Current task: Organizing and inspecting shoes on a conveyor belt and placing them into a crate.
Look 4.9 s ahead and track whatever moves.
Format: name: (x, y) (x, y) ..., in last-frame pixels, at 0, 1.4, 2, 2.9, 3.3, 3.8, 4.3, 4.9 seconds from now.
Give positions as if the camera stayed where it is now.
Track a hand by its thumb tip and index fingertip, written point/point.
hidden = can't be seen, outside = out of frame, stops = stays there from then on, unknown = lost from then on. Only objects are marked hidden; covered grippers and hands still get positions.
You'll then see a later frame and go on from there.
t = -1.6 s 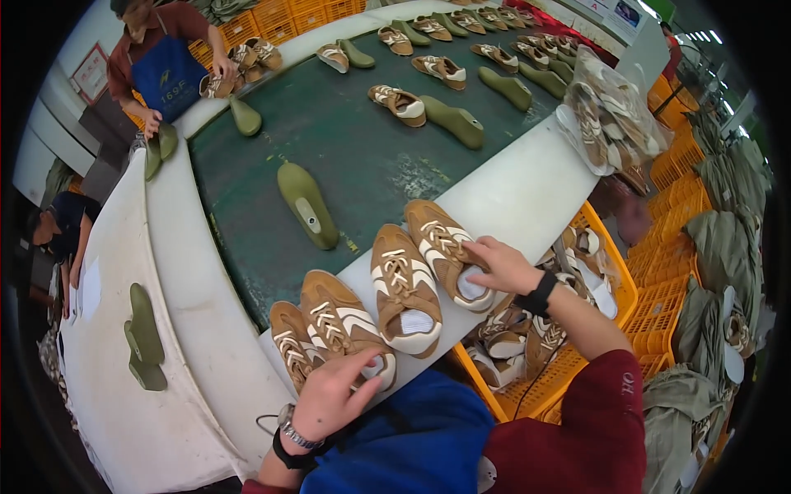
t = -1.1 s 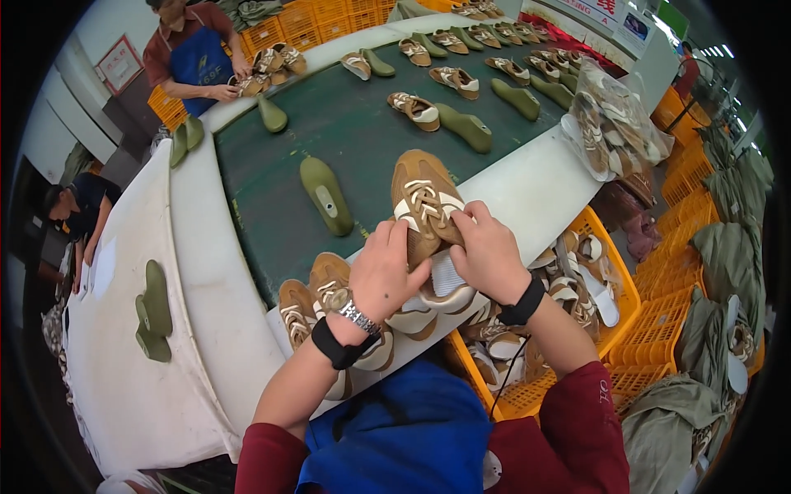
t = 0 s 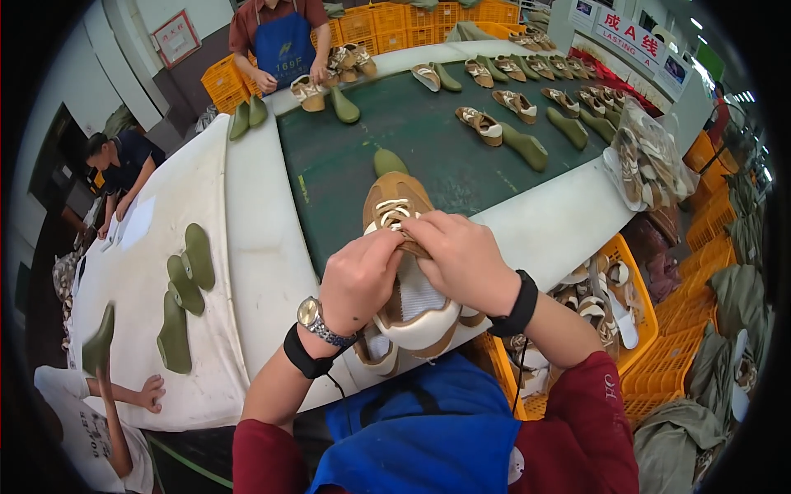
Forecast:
brown sneaker with white stripes: (405, 259) (370, 155) stops
brown sneaker with white stripes: hidden hidden (563, 310) (434, 257) (434, 264) (403, 289) (402, 244) (327, 211)
left hand: (394, 253)/(402, 235) (340, 186)/(342, 165) (471, 359)/(481, 336) (409, 320)/(398, 282) (405, 313)/(406, 274) (376, 281)/(384, 265) (395, 330)/(383, 289) (335, 249)/(324, 230)
right hand: (426, 253)/(419, 228) (537, 378)/(545, 368) (572, 332)/(570, 327) (468, 308)/(467, 288) (465, 284)/(472, 259) (435, 299)/(436, 265) (407, 328)/(405, 297) (516, 268)/(512, 248)

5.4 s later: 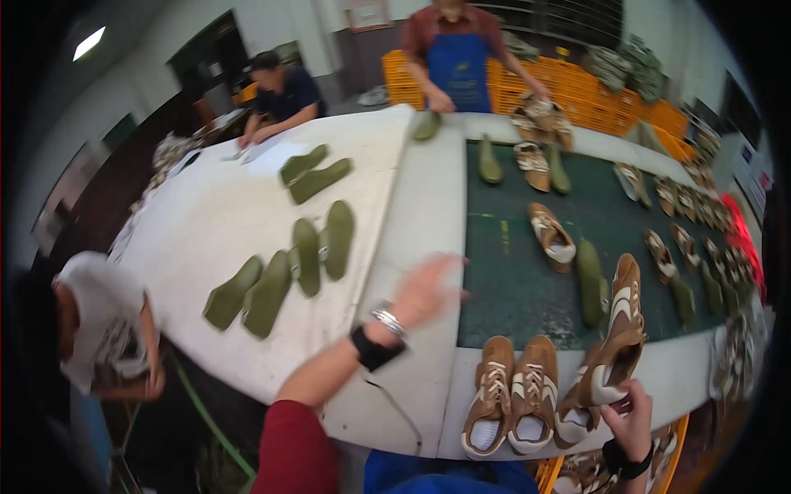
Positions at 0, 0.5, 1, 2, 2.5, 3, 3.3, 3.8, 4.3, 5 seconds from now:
brown sneaker with white stripes: (618, 331) (628, 361) (624, 378) (586, 335) (488, 246) (465, 220) (516, 238) stops
brown sneaker with white stripes: hidden hidden hidden hidden hidden hidden (583, 484) (594, 460) (582, 417) (572, 424)
green plastic shoe last: (337, 238) (409, 255) (479, 271) (529, 287) stops
left hand: (445, 296)/(448, 265) (367, 237)/(368, 228) (478, 280)/(484, 260) (564, 422)/(584, 393) (491, 279)/(470, 267) (447, 230)/(437, 219) (445, 246)/(443, 232) (575, 469)/(591, 443) (582, 464)/(596, 440) (582, 450)/(602, 420)
right hand: (598, 410)/(616, 393) (605, 433)/(628, 423) (599, 454)/(623, 443) (572, 428)/(598, 408) (636, 423)/(645, 411) (599, 490)/(609, 484) (593, 486)/(603, 487) (598, 483)/(600, 480) (611, 475)/(629, 458) (616, 452)/(628, 434)

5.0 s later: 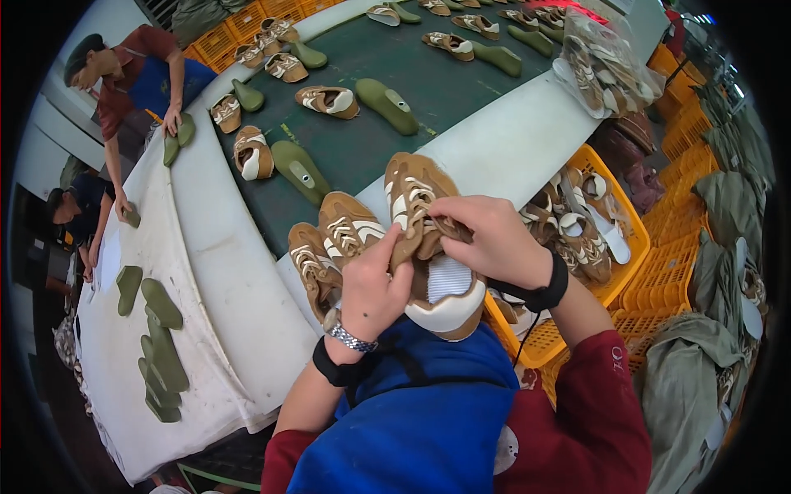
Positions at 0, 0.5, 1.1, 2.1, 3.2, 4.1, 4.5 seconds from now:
brown sneaker with white stripes: (430, 245) (465, 180) (406, 183) (456, 186) stops
brown sneaker with white stripes: hidden hidden hidden (522, 258) (472, 213) (370, 228) (368, 224)
brown sneaker with white stripes: hidden hidden hidden hidden hidden (520, 273) (537, 249)
left hand: (406, 265)/(395, 223) (378, 256)/(365, 210) (426, 284)/(390, 236) (321, 317)/(308, 298) (459, 318)/(434, 287) (386, 295)/(360, 265) (424, 305)/(383, 212)
right hand: (448, 240)/(436, 213) (477, 184)/(470, 174) (418, 193)/(414, 169) (537, 252)/(533, 248) (528, 257)/(533, 243) (550, 277)/(547, 270) (627, 232)/(610, 214)

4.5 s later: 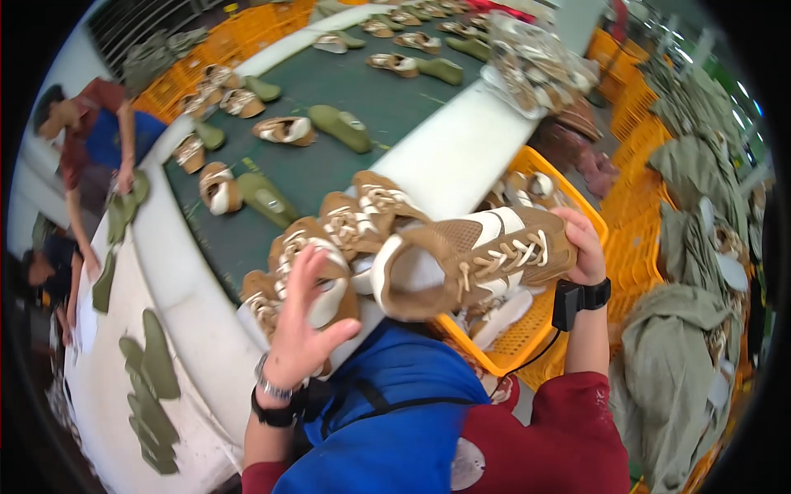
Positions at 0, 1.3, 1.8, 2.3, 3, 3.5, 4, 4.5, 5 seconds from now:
brown sneaker with white stripes: (476, 259) (318, 307) (241, 309) (179, 294) (161, 244) stops
brown sneaker with white stripes: hidden hidden hidden hidden (509, 309) (505, 194) (421, 180) stops
brown sneaker with white stripes: hidden hidden hidden hidden (539, 260) (540, 254) (542, 248) (507, 287) (380, 278)
left hand: (360, 332)/(313, 252) (193, 284)/(216, 291) (305, 387)/(259, 355) (199, 323)/(177, 313) (197, 336)/(184, 309) (320, 342)/(317, 318) (255, 363)/(250, 341) (349, 370)/(343, 333) (324, 364)/(307, 340)
right hand: (564, 226)/(543, 212) (312, 283)/(297, 253) (259, 312)/(229, 282) (516, 265)/(515, 257) (494, 328)/(504, 332) (524, 218)/(519, 191) (517, 210)/(512, 214) (538, 253)/(538, 252) (475, 179)/(466, 165)

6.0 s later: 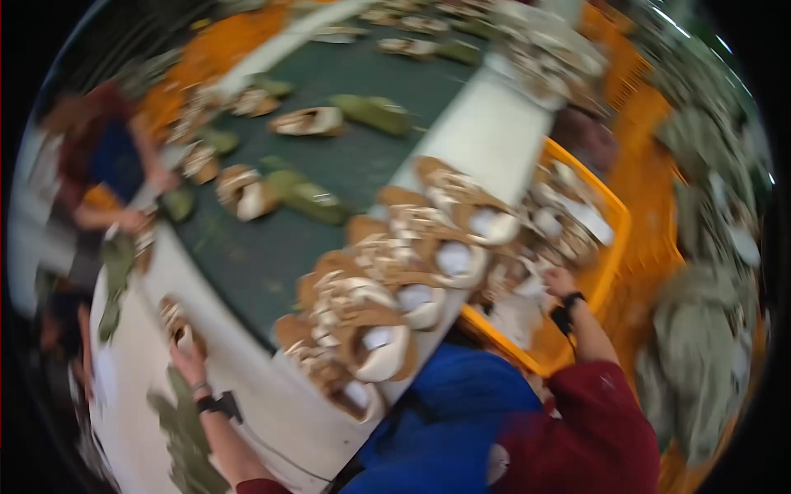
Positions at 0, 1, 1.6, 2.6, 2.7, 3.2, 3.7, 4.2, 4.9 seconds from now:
brown sneaker with white stripes: (180, 327) (186, 287) (186, 287) (186, 287) (186, 287) (186, 287) hidden hidden hidden
brown sneaker with white stripes: hidden (560, 283) (378, 391) (174, 324) (182, 308) (196, 288) hidden hidden hidden
brown sneaker with white stripes: hidden hidden hidden (489, 171) (509, 161) (479, 181) (482, 200) stops
brown sneaker with white stripes: hidden hidden hidden hidden hidden hidden hidden (555, 243) (539, 216)
left hand: (192, 345)/(174, 335) (431, 397)/(421, 364) (280, 438)/(337, 403) (244, 293)/(232, 280) (246, 291)/(235, 277) (204, 352)/(190, 337) (279, 356)/(254, 326) (312, 405)/(295, 383) (412, 402)/(389, 360)
right hand: (546, 276)/(545, 281) (566, 298)/(555, 295) (456, 274)/(431, 268) (567, 236)/(581, 216) (572, 212)/(592, 197) (514, 205)/(521, 181) (555, 224)/(556, 216) (552, 226)/(563, 238) (528, 335)/(539, 307)

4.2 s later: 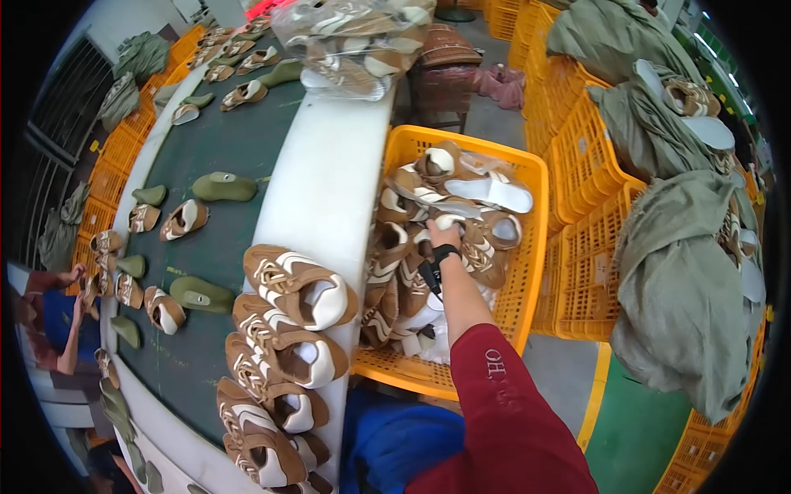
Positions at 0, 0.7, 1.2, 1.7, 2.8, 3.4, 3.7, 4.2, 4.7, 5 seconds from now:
brown sneaker with white stripes: (445, 235) (270, 350) outside outside outside (199, 489) (193, 478) (230, 491) (152, 403) (170, 367)
left hand: outside outside/(256, 488) outside outside outside outside outside outside outside outside
right hand: (430, 221)/(453, 221) (348, 452)/(329, 438) outside outside/(217, 492) outside (204, 479)/(191, 478) (213, 437)/(206, 458) (234, 445)/(236, 447) (171, 413)/(151, 386) (187, 376)/(176, 357)

